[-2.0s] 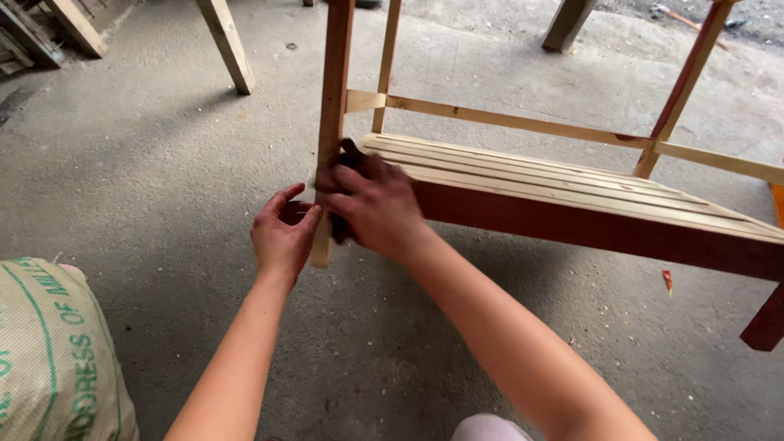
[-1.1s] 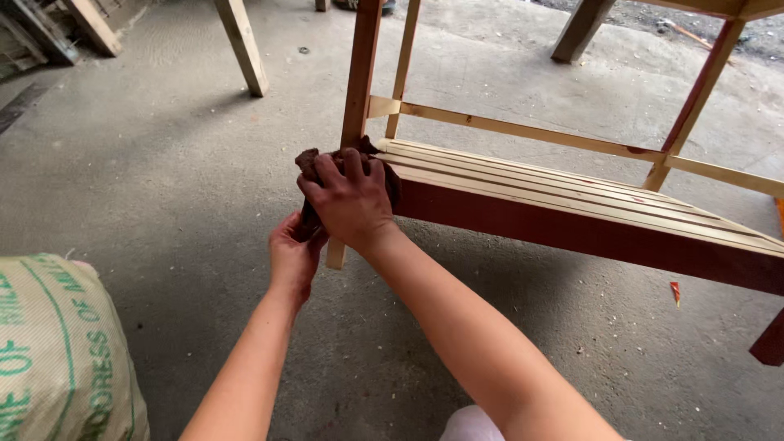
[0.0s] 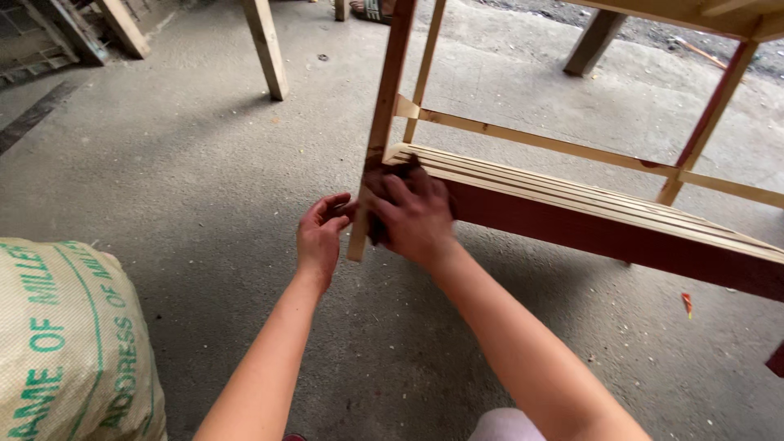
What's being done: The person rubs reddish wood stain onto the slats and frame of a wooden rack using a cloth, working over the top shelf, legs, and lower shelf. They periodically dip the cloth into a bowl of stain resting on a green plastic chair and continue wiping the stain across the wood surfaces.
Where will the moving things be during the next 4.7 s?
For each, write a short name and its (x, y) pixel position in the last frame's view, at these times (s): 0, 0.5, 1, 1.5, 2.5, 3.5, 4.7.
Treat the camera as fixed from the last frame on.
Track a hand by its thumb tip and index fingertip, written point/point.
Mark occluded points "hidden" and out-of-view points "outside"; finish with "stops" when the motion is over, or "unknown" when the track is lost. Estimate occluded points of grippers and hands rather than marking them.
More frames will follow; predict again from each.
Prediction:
dark red stained cloth: (392, 196) (355, 252) (350, 231) (352, 243) (356, 239) (362, 255) (365, 230)
left hand: (346, 215)/(350, 192) (274, 207)/(271, 193) (269, 201)/(265, 186) (292, 209)/(289, 194) (323, 208)/(326, 196) (328, 209)/(334, 200) (327, 207)/(335, 198)
right hand: (379, 229)/(371, 196) (333, 281)/(320, 258) (332, 251)/(321, 230) (345, 250)/(342, 232) (349, 245)/(348, 225) (356, 267)/(351, 239) (356, 237)/(357, 220)

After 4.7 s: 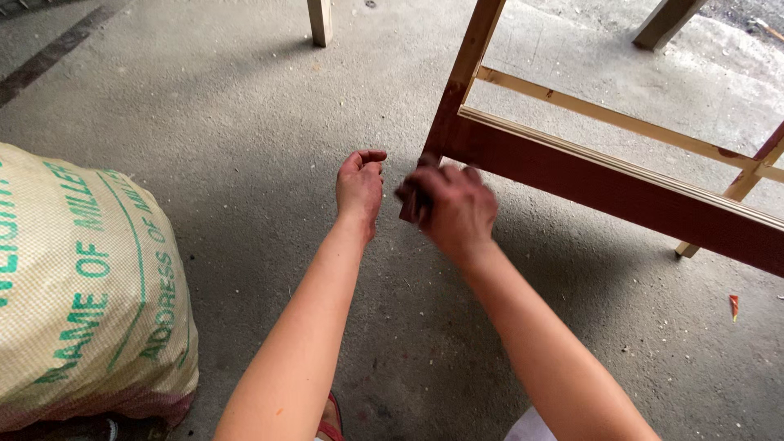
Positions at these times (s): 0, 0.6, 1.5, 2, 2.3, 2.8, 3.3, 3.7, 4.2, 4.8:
dark red stained cloth: (421, 194) (449, 251) (432, 207) (438, 215) (434, 212) (430, 251) (397, 283) (377, 236) (376, 115) (370, 216)
left hand: (378, 165)/(387, 157) (401, 185)/(403, 174) (410, 178)/(407, 176) (409, 180)/(406, 178) (406, 183)/(403, 180) (405, 184)/(407, 179) (399, 191)/(395, 176) (367, 203)/(393, 199) (391, 102)/(370, 95) (382, 208)/(376, 198)
right hand: (409, 200)/(414, 182) (450, 228)/(452, 221) (440, 174)/(444, 174) (441, 178)/(438, 179) (436, 175)/(438, 179) (423, 220)/(421, 214) (389, 253)/(390, 250) (385, 178)/(380, 183) (433, 220)/(429, 219) (454, 230)/(450, 226)

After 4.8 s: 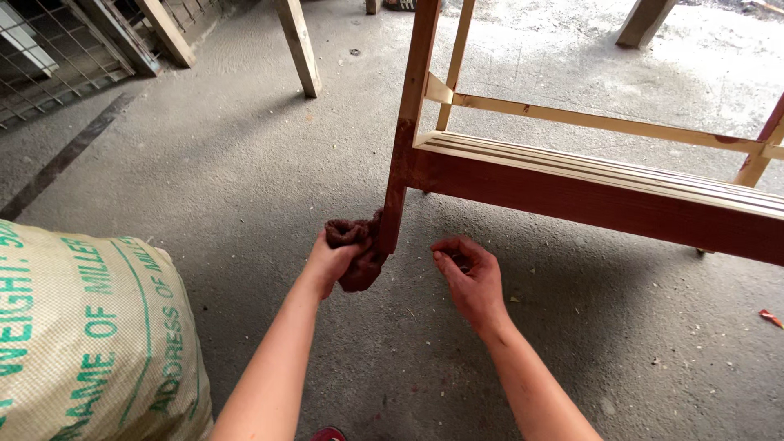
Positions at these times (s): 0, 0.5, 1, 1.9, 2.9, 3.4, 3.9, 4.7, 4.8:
dark red stained cloth: (360, 250) (362, 204) (402, 302) (408, 218) (413, 218) (415, 217) (416, 220) (394, 283) (404, 253)
left hand: (370, 240)/(365, 231) (376, 199)/(367, 193) (398, 287)/(394, 279) (375, 204)/(363, 188) (388, 186)/(390, 182) (393, 177)/(400, 181) (389, 183)/(395, 182) (375, 253)/(380, 251) (380, 218)/(386, 218)
right hand: (438, 254)/(434, 250) (443, 263)/(438, 260) (425, 278)/(426, 272) (418, 216)/(406, 194) (421, 209)/(411, 192) (426, 188)/(421, 179) (427, 205)/(415, 195) (408, 265)/(400, 256) (415, 232)/(402, 225)

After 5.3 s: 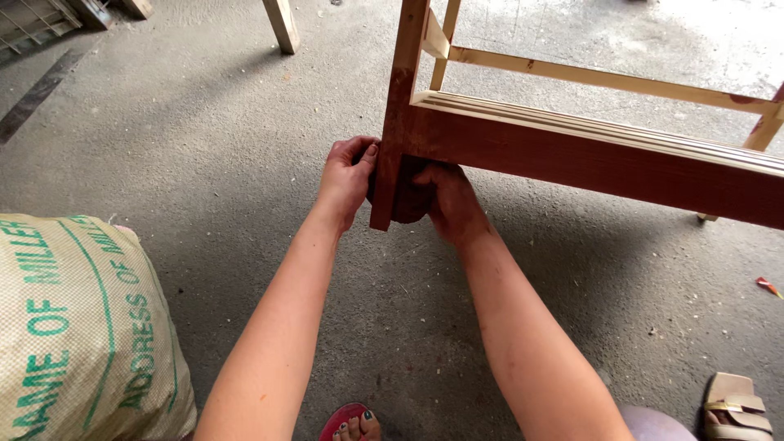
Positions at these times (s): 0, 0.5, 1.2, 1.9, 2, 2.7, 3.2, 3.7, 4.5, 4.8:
dark red stained cloth: (405, 190) (404, 188) (414, 188) (378, 259) (390, 245) (412, 186) (400, 216) (403, 287) (410, 206) (400, 267)
left hand: (374, 144)/(383, 146) (368, 155)/(368, 151) (373, 159)/(376, 154) (352, 232)/(354, 230) (362, 213)/(363, 216) (378, 150)/(383, 136) (365, 194)/(373, 182) (364, 266)/(360, 253) (338, 234)/(330, 214) (343, 216)/(339, 195)
right hand: (420, 175)/(410, 157) (416, 171)/(404, 158) (424, 182)/(414, 166) (404, 246)/(392, 231) (409, 224)/(397, 216) (423, 172)/(410, 164) (414, 213)/(398, 190) (434, 261)/(413, 257) (390, 199)/(404, 187) (381, 274)/(400, 236)

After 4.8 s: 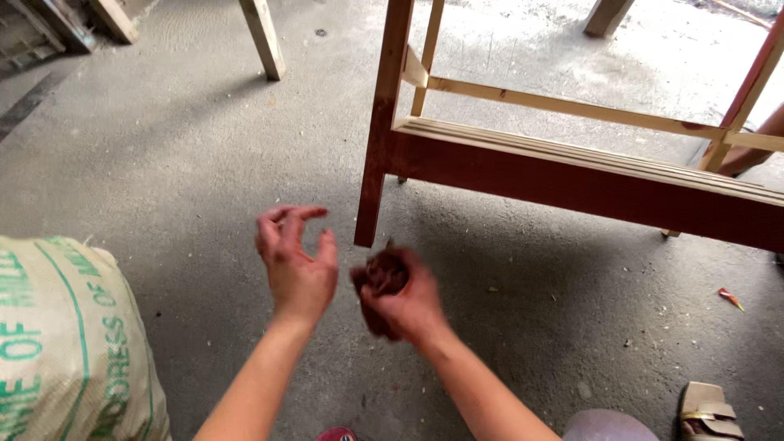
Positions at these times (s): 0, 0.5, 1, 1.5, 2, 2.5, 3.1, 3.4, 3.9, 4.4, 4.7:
dark red stained cloth: (382, 287) (354, 243) (388, 149) (569, 183) outside outside outside outside outside outside outside
left hand: (326, 237)/(322, 217) (293, 224)/(287, 207) (350, 183)/(348, 165) (492, 211)/(510, 152) (659, 254)/(718, 184) (711, 267)/(745, 206) (710, 259)/(741, 229) (733, 282)/(751, 248) (722, 277)/(744, 256) (719, 285)/(751, 243) (663, 280)/(683, 186)
right hand: (364, 294)/(382, 256) (325, 254)/(342, 233) (368, 152)/(369, 119) (546, 209)/(563, 162) (762, 241)/outside outside (783, 273)/outside (779, 288)/outside outside outside outside

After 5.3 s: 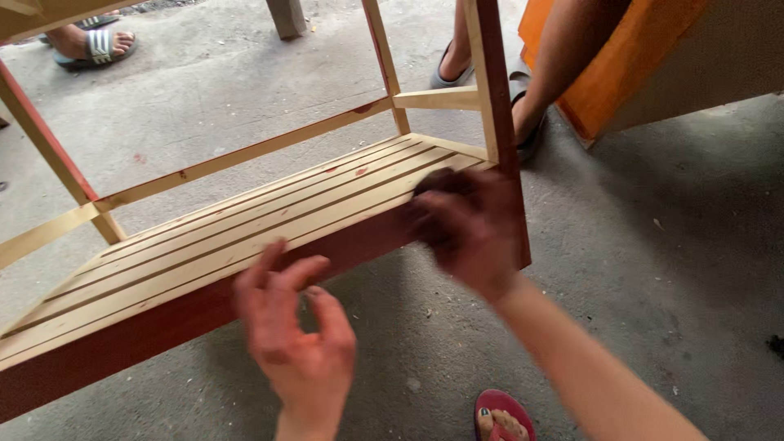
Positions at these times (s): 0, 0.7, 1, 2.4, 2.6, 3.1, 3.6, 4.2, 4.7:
dark red stained cloth: (446, 211) (532, 274) (524, 206) (526, 255) (528, 235) (523, 216) (525, 262) (518, 285) (484, 255)
left hand: (313, 291)/(317, 260) (436, 329)/(451, 312) (461, 311)/(469, 299) (487, 228)/(487, 232) (484, 210)/(488, 210) (481, 222)/(485, 211) (491, 257)/(499, 246) (476, 281)/(480, 272) (470, 252)/(471, 239)
right hand: (420, 219)/(420, 188) (513, 290)/(520, 260) (501, 220)/(516, 190) (525, 211)/(497, 212) (535, 207)/(515, 193) (516, 200)/(507, 188) (523, 245)/(516, 232) (521, 262)/(507, 254) (515, 226)/(487, 226)

